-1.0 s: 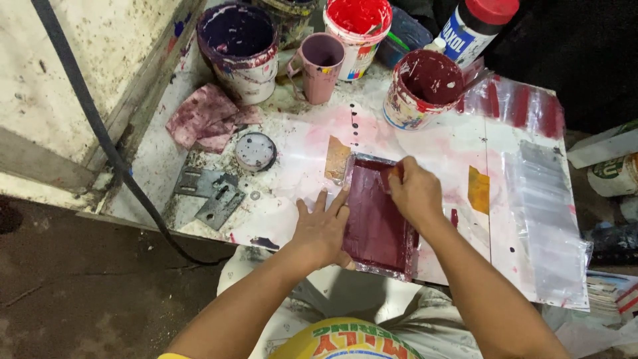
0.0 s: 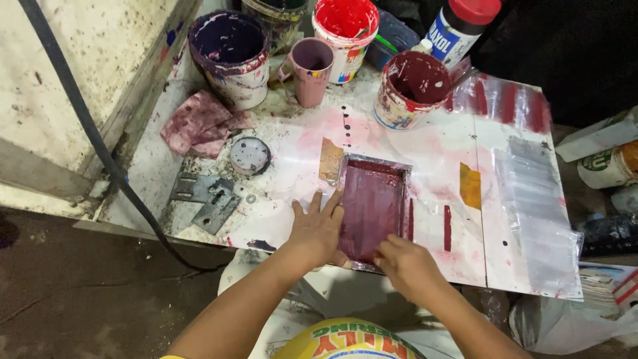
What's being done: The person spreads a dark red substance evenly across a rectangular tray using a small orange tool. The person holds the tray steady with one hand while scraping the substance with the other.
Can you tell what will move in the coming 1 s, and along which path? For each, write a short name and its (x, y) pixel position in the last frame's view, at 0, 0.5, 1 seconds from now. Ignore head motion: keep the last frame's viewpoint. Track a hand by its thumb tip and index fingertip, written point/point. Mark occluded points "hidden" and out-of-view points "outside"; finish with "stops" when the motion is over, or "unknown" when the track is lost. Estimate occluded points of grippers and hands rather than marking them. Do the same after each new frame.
left hand: (348, 265)/(339, 213) (347, 264)/(338, 216) (351, 244)/(340, 209)
right hand: (379, 258)/(388, 264) (376, 261)/(366, 254) (367, 275)/(368, 258)

